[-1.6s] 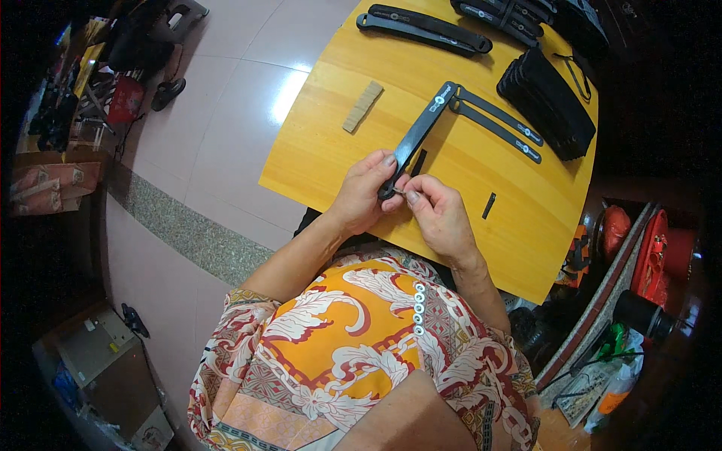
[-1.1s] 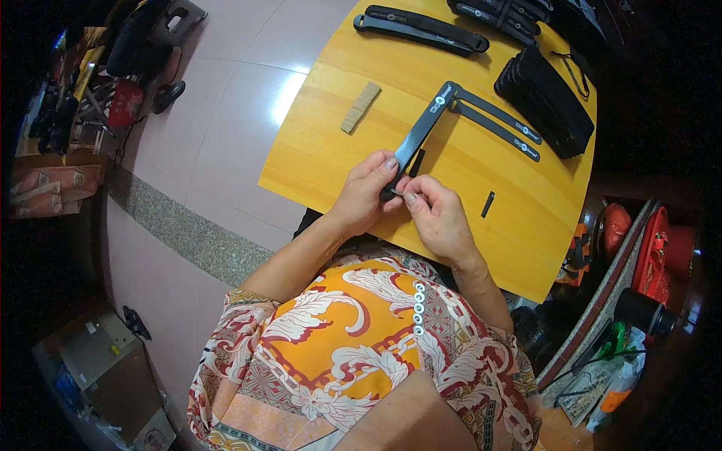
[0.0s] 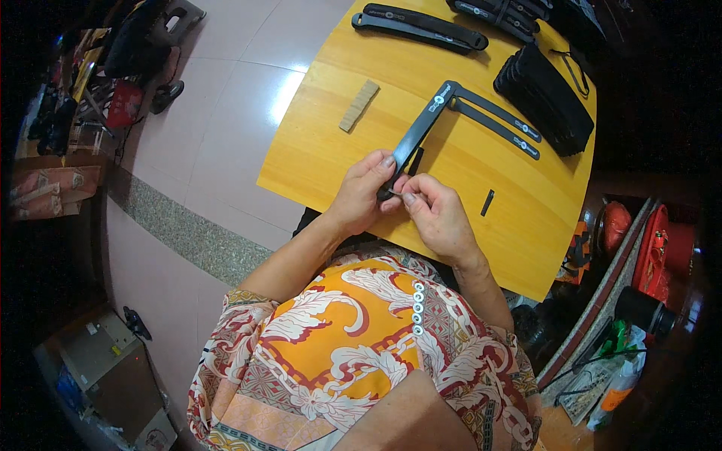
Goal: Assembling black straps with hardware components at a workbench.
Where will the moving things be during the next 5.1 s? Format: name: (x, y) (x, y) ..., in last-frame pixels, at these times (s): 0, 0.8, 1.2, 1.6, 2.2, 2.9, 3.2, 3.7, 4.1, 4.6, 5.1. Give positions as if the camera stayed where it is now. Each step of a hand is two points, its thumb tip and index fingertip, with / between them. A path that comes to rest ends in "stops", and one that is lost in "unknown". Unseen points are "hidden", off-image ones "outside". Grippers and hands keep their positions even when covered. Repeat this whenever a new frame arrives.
bunch of black straps: (416, 135) (417, 132) (419, 131) (417, 128) (424, 134) (424, 136) (414, 133) (430, 143) (418, 137) (429, 142) (411, 129)
left hand: (389, 157)/(400, 166) (392, 160)/(405, 167) (401, 167)/(406, 168) (399, 166)/(407, 168) (404, 170)/(408, 170) (404, 171)/(407, 172) (400, 168)/(404, 170) (406, 167)/(415, 182) (409, 146)/(421, 160) (417, 155)/(422, 170) (406, 141)/(415, 155)
right hand: (403, 194)/(399, 195) (408, 194)/(404, 193) (411, 196)/(412, 195) (410, 194)/(411, 193) (413, 194)/(418, 193) (409, 192)/(415, 195) (409, 194)/(409, 196) (412, 194)/(412, 200) (415, 198)/(415, 196) (417, 195)/(416, 194) (403, 203)/(408, 200)

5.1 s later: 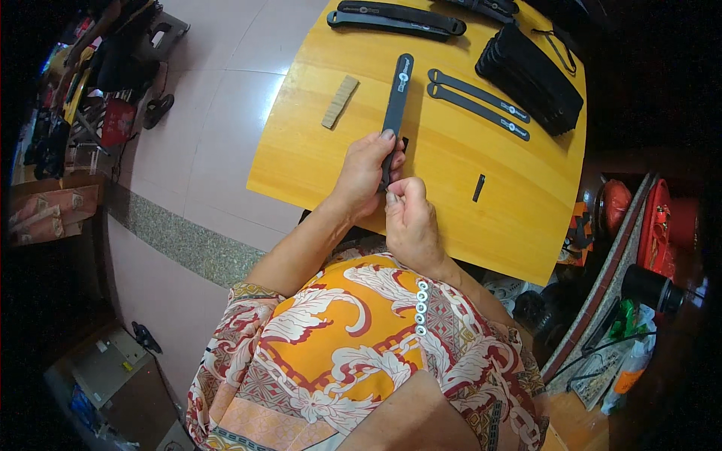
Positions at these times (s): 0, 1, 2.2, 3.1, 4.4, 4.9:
bunch of black straps: (393, 120) (438, 179) (420, 186) (422, 200) (387, 112) (385, 115)
black strap with white logo: hidden hidden (433, 160) (421, 172) (476, 132) (477, 133)
small metal pick tool: (389, 193) hidden hidden hidden hidden (379, 177)
left hand: (389, 132)/(399, 145) (399, 188)/(416, 185) (393, 199)/(407, 177) (416, 210)/(428, 191) (365, 127)/(386, 117) (373, 133)/(387, 117)
right hand: (392, 195)/(397, 191) (405, 217)/(404, 201) (453, 157)/(446, 145) (430, 188)/(431, 181) (457, 131)/(462, 120) (390, 182)/(388, 170)

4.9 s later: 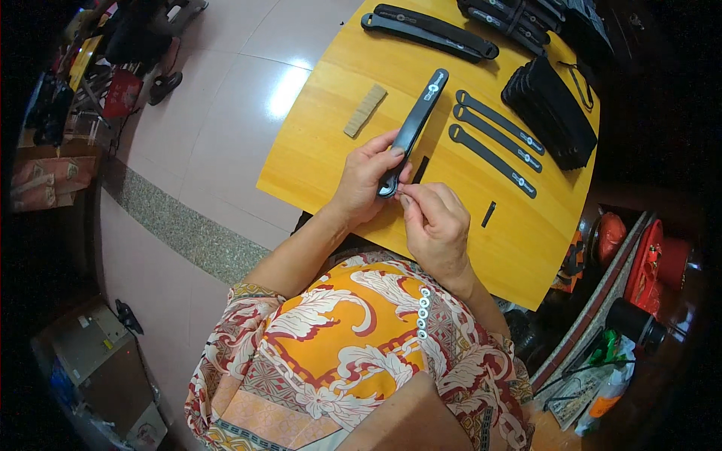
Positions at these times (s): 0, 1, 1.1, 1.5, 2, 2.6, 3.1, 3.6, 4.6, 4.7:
bunch of black straps: (411, 131) (414, 130) (414, 129) (417, 130) (416, 133) (405, 126) (408, 138) (417, 175) (429, 178) (427, 186)
left hand: (398, 148)/(412, 132) (405, 152)/(418, 135) (405, 152)/(417, 135) (412, 161)/(418, 137) (398, 146)/(420, 141) (397, 146)/(409, 150) (379, 152)/(403, 152) (396, 222)/(395, 185) (389, 200)/(386, 143) (388, 205)/(387, 151)
right hand: (409, 200)/(409, 189) (414, 199)/(413, 190) (414, 199)/(413, 190) (419, 202)/(418, 195) (409, 200)/(412, 190) (389, 217)/(396, 222) (404, 225)/(397, 193) (409, 223)/(396, 202) (494, 147)/(500, 120) (518, 137)/(526, 114)

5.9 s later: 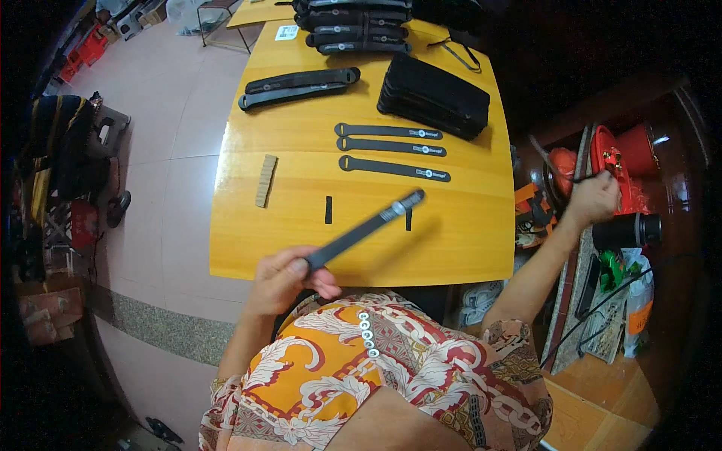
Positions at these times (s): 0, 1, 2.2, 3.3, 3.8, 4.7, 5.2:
bunch of black straps: (355, 235) (304, 186) (307, 184) (313, 177) (317, 179) (308, 179) (304, 193)
black strap with white logo: (558, 171) (477, 194) stops
small metal pick tool: hidden (352, 222) (324, 235) (335, 237) (333, 237) (330, 239) (319, 249)
left hand: (300, 265)/(321, 251) (297, 222)/(308, 202) (317, 215)/(311, 200) (328, 221)/(316, 199) (331, 220)/(320, 199) (310, 190)/(319, 194) (301, 199)/(315, 204)
right hand: (605, 170)/(601, 176) (362, 220)/(357, 213) (341, 243)/(330, 236) (352, 245)/(348, 243) (346, 240)/(347, 239) (341, 246)/(335, 241) (338, 241)/(322, 226)

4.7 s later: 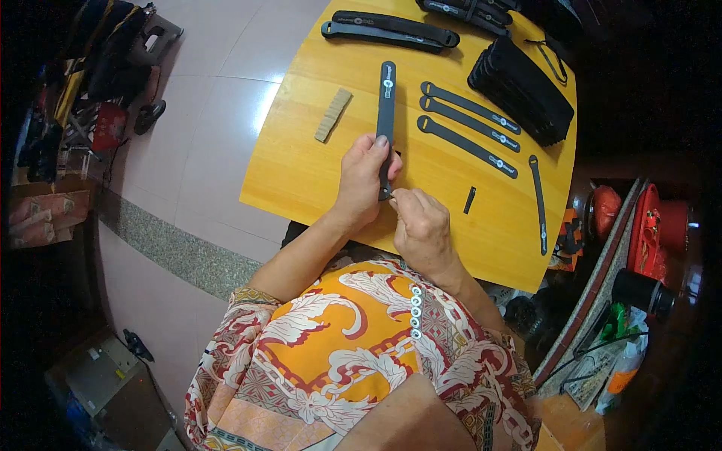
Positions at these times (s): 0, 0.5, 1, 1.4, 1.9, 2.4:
bunch of black straps: (386, 126) (378, 140) (365, 153) (374, 156) (367, 152) (382, 145)
left hand: (385, 138)/(392, 146) (374, 145)/(387, 155) (346, 206)/(341, 184) (344, 212)/(333, 182) (322, 206)/(322, 175) (343, 201)/(337, 166)
right hand: (399, 207)/(396, 201) (404, 202)/(396, 180) (356, 202)/(350, 188) (349, 192)/(340, 181) (364, 209)/(352, 189) (363, 204)/(348, 176)

